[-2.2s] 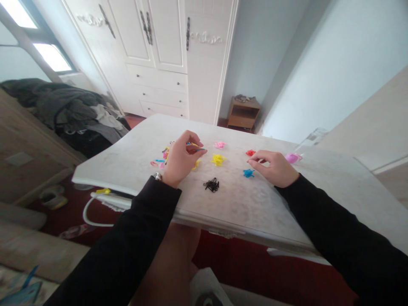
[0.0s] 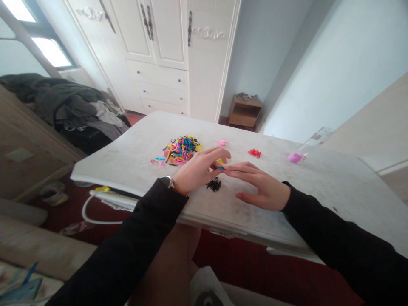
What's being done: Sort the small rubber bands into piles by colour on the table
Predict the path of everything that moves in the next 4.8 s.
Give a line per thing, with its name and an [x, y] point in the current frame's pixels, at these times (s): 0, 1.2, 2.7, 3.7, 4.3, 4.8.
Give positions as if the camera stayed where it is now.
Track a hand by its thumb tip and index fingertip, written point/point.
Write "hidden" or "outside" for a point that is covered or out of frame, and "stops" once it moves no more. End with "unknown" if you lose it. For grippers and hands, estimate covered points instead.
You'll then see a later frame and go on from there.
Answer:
blue rubber band: [220, 167] [223, 168] [245, 165] [251, 162] [251, 165] [253, 169]
right hand: [236, 195]/[222, 174] [237, 192]/[222, 173] [250, 164]/[250, 166] [255, 161]/[252, 162] [255, 163]/[254, 167] [255, 168]/[253, 170]

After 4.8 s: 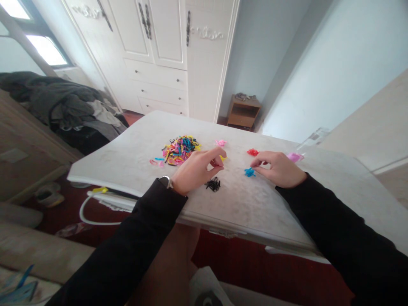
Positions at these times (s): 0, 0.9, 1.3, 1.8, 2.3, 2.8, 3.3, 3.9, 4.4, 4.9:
pink rubber band: [215, 162] [216, 133] [222, 141] hidden hidden hidden hidden hidden hidden hidden
blue rubber band: hidden hidden hidden hidden hidden hidden [186, 133] [206, 141] [218, 162] [221, 167]
left hand: [221, 167]/[224, 162] [217, 139]/[219, 131] [222, 143]/[226, 134] [176, 131]/[177, 128] [181, 140]/[183, 137] [178, 133]/[179, 129] [184, 131]/[181, 125] [204, 143]/[197, 130] [217, 163]/[216, 148] [219, 168]/[217, 156]
right hand: [254, 168]/[252, 170] [251, 165]/[250, 166] [251, 166]/[249, 167] [249, 168]/[247, 170] [248, 169]/[246, 172] [248, 169]/[247, 172] [248, 170]/[246, 173] [244, 173]/[241, 172] [235, 189]/[221, 174] [233, 192]/[218, 173]

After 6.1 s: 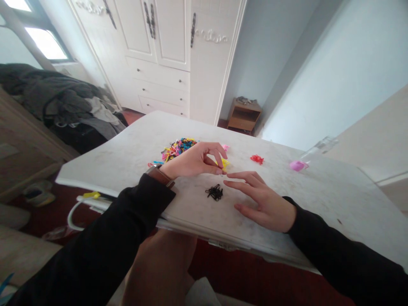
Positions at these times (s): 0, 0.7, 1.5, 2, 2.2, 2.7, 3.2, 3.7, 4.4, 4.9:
blue rubber band: [225, 173] [226, 176] [228, 172] [244, 166] [255, 169] [256, 173] [256, 176] hidden hidden hidden
left hand: [226, 174]/[223, 166] [229, 178]/[222, 173] [221, 159]/[217, 158] [222, 152]/[220, 155] [218, 148]/[218, 153] [215, 149]/[215, 154] [214, 150]/[214, 155] [213, 151]/[214, 156] [186, 149]/[188, 149] [193, 165]/[192, 162]
right hand: [237, 205]/[223, 186] [236, 207]/[220, 183] [237, 197]/[225, 177] [252, 174]/[246, 171] [260, 164]/[258, 172] [256, 166]/[255, 174] [256, 167]/[255, 177] [252, 169]/[249, 175] [257, 161]/[253, 167] [254, 163]/[250, 170]

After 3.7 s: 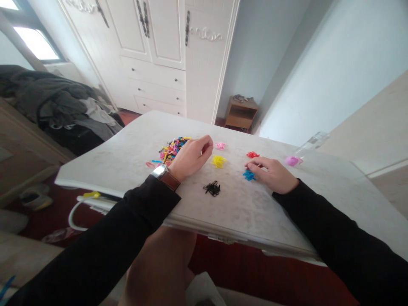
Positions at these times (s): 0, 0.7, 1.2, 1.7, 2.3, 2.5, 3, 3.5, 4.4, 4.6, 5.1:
yellow rubber band: hidden hidden hidden hidden hidden hidden hidden [193, 167] [204, 160] [207, 162] [216, 157]
left hand: [210, 148]/[210, 153] [183, 147]/[185, 147] [190, 163]/[190, 160] [187, 159]/[187, 162] [192, 160]/[193, 164] [192, 160]/[193, 161] [193, 162]/[195, 165] [191, 159]/[193, 163] [199, 160]/[204, 162] [199, 160]/[204, 164] [212, 155]/[216, 161]
right hand: [248, 165]/[245, 171] [252, 157]/[249, 164] [249, 159]/[246, 166] [247, 161]/[245, 168] [245, 164]/[244, 171] [245, 164]/[244, 172] [244, 165]/[243, 173] stops

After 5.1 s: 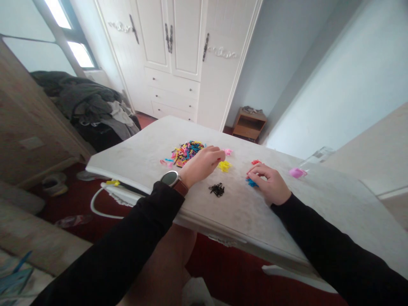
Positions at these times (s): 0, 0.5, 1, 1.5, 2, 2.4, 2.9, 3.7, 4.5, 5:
yellow rubber band: [222, 162] [227, 162] [225, 162] [225, 162] [225, 166] [226, 167] [225, 165] [222, 170] hidden hidden
pink rubber band: hidden hidden hidden hidden hidden [232, 173] [264, 158] [266, 163] [264, 159] [264, 159]
black rubber band: hidden hidden hidden hidden [222, 166] [223, 168] [222, 167] [221, 174] [223, 182] hidden
left hand: [219, 159]/[222, 165] [224, 161]/[227, 165] [222, 161]/[226, 162] [222, 162]/[225, 164] [227, 171]/[231, 169] [228, 172]/[232, 171] [225, 170]/[229, 169] [223, 179]/[228, 178] [223, 182]/[224, 186] [207, 167]/[214, 163]
right hand: [247, 173]/[247, 180] [247, 173]/[247, 182] [246, 175]/[247, 182] [246, 175]/[246, 182] [240, 186]/[233, 177] [238, 191]/[228, 176] [269, 159]/[264, 160] [269, 160]/[265, 164] [267, 159]/[263, 161] [263, 161]/[261, 162]

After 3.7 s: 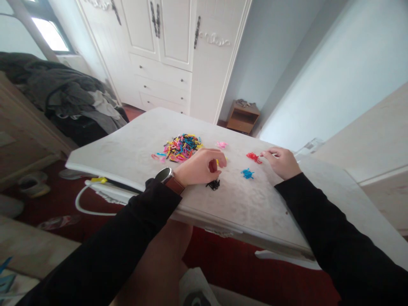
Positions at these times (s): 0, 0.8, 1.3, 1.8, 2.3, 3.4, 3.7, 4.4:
black rubber band: [216, 167] [219, 175] hidden hidden hidden hidden hidden hidden
left hand: [218, 172]/[223, 171] [219, 175]/[219, 179] [202, 160]/[209, 156] [190, 154]/[197, 150] [188, 152]/[194, 148] [191, 148]/[193, 149] [188, 149]/[190, 149] [194, 149]/[197, 147]
right hand: [263, 152]/[260, 157] [261, 151]/[257, 153] [258, 153]/[255, 154] [256, 151]/[254, 154] [250, 151]/[248, 154] [249, 150]/[246, 154] [244, 155]/[243, 157] [269, 178]/[263, 171]

